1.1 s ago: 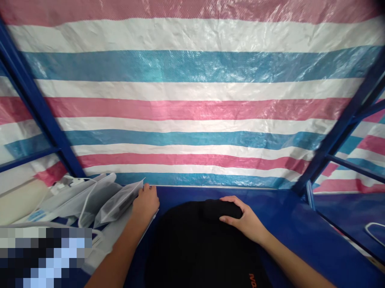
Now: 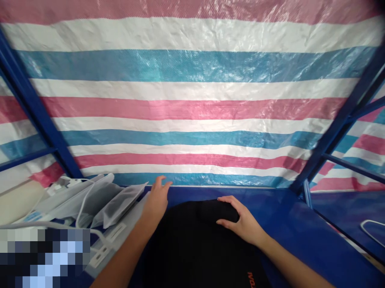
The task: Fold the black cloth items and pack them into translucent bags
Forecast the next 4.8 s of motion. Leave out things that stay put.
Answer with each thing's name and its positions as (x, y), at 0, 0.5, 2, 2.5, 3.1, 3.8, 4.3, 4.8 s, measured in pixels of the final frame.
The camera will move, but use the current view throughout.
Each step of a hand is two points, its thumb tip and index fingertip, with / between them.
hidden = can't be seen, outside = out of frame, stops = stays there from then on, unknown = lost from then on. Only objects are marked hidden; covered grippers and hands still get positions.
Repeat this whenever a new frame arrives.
small folded black cloth: (218, 211) (225, 231) (223, 223) (223, 222) (230, 203) (231, 203) (223, 204) (232, 203)
translucent zip bag: (160, 224) (183, 213) (190, 202) (194, 197) (207, 189) (207, 191) (197, 189) (208, 205)
left hand: (161, 195)/(173, 185) (224, 228)/(224, 203) (207, 213)/(217, 211) (207, 213)/(214, 215) (190, 195)/(195, 196) (195, 202)/(201, 201) (193, 206)/(206, 197) (206, 210)/(208, 197)
right hand: (219, 220)/(218, 201) (218, 241)/(208, 224) (219, 231)/(211, 213) (219, 228)/(212, 214) (231, 205)/(228, 195) (231, 206)/(228, 195) (224, 209)/(225, 197) (227, 205)/(229, 195)

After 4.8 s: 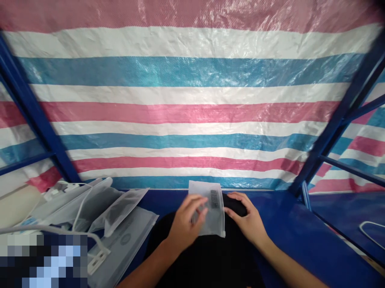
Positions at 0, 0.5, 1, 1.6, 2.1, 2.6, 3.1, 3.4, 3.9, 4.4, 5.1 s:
small folded black cloth: (231, 206) (231, 212) (224, 215) (217, 212) (207, 211) (206, 215) (202, 210) (201, 212) (200, 219) (200, 215) (209, 206)
translucent zip bag: (206, 209) (208, 225) (203, 222) (205, 213) (204, 214) (205, 218) (201, 212) (202, 216) (203, 220) (204, 215) (208, 204)
left hand: (204, 214)/(207, 200) (204, 206)/(185, 186) (207, 208)/(192, 188) (207, 206)/(201, 196) (208, 208)/(204, 200) (210, 211)/(207, 203) (206, 204)/(203, 197) (206, 206)/(206, 202) (205, 205)/(206, 203) (200, 205)/(200, 198) (204, 215)/(203, 193)
right hand: (225, 208)/(228, 198) (222, 215)/(227, 204) (219, 217)/(215, 202) (218, 218)/(226, 209) (219, 221)/(222, 210) (216, 224)/(220, 218) (216, 227)/(217, 209) (217, 226)/(217, 211) (215, 239)/(211, 223) (215, 238)/(214, 233) (227, 212)/(222, 203)

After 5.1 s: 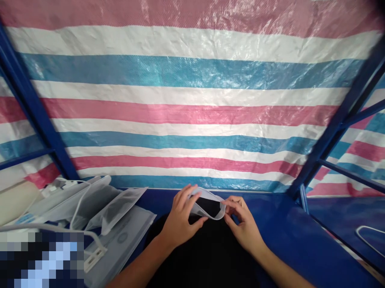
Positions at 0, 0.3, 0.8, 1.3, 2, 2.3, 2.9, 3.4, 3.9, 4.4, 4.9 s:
small folded black cloth: (208, 206) (205, 208) (197, 207) (199, 205) (195, 202) (202, 209) (215, 204) (210, 204) (183, 196) (105, 197) (98, 196)
translucent zip bag: (206, 205) (205, 208) (202, 209) (201, 208) (201, 205) (203, 207) (216, 203) (210, 202) (183, 195) (105, 196) (98, 195)
left hand: (202, 215)/(202, 193) (206, 224)/(212, 220) (209, 228)/(213, 221) (211, 224)/(213, 214) (212, 223)/(218, 223) (204, 213)/(208, 214) (192, 203)/(196, 207) (193, 204)/(194, 207) (170, 183)/(170, 187) (97, 204)/(99, 201) (126, 193)/(124, 193)
right hand: (225, 213)/(221, 204) (222, 219)/(217, 210) (224, 221)/(221, 223) (222, 217)/(219, 215) (219, 221)/(219, 223) (224, 212)/(224, 213) (240, 194)/(245, 192) (232, 205)/(233, 193) (228, 204)/(229, 192) (225, 209)/(223, 196) (223, 211)/(220, 201)

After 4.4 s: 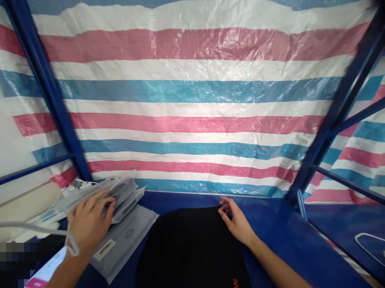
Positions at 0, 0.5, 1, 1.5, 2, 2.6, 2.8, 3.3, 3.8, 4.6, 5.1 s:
black cloth with orange logo: (192, 251) (192, 251) (196, 236) (199, 223) (196, 217) (195, 210) (193, 206) (193, 206) (193, 205) (194, 208) (197, 215)
left hand: (111, 201)/(113, 199) (134, 193)/(132, 193) (199, 225)/(202, 220) (206, 236)/(205, 215) (200, 224)/(200, 218) (194, 239)/(198, 234) (194, 236)/(197, 230) (195, 236)/(198, 231) (198, 238)/(200, 227) (167, 237)/(183, 225) (172, 208)/(174, 198)
right hand: (222, 211)/(221, 199) (220, 213)/(217, 203) (209, 233)/(208, 226) (215, 224)/(211, 217) (220, 260)/(222, 240) (230, 246)/(222, 236) (222, 231)/(221, 230) (221, 217)/(219, 219) (221, 209)/(225, 212) (235, 214)/(231, 209) (234, 203)/(234, 204)

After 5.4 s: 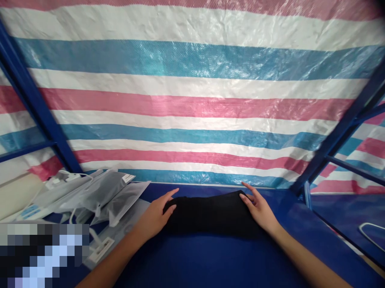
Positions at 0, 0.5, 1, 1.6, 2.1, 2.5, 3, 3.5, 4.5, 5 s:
black cloth with orange logo: (209, 214) (207, 207) (207, 210) (212, 235) (219, 239) (219, 242) (223, 246) (217, 240) (215, 241) (211, 238)
left hand: (175, 204)/(178, 188) (173, 202)/(174, 187) (190, 231)/(195, 205) (195, 286)/(207, 240) (210, 283)/(222, 268) (208, 276)/(220, 266) (219, 256)/(220, 249) (212, 243)/(212, 243) (206, 239)/(212, 240) (203, 229)/(209, 227)
right hand: (241, 195)/(239, 184) (240, 196)/(236, 189) (230, 209)/(223, 195) (234, 205)/(225, 201) (226, 227)/(217, 207) (221, 227)/(211, 207) (223, 214)/(216, 207) (223, 244)/(214, 222) (239, 272)/(220, 236) (224, 260)/(209, 244)

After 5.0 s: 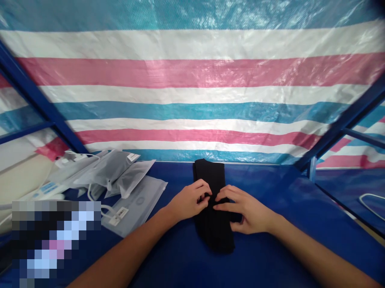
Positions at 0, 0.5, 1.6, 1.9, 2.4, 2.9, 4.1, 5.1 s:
black cloth with orange logo: (214, 206) (217, 186) (219, 191) (216, 194) (214, 224) (214, 224) (215, 234) (216, 230)
left hand: (207, 199)/(212, 198) (214, 202)/(206, 204) (218, 202)/(210, 212) (205, 182)/(201, 184) (216, 203)/(216, 191) (205, 194)/(202, 192) (216, 211)/(213, 201) (202, 199)/(207, 201)
right hand: (226, 224)/(212, 211) (230, 189)/(227, 195) (226, 185)/(224, 177) (227, 186)/(222, 181) (223, 194)/(222, 183) (223, 196)/(219, 192) (221, 206)/(216, 201) (222, 202)/(217, 199)

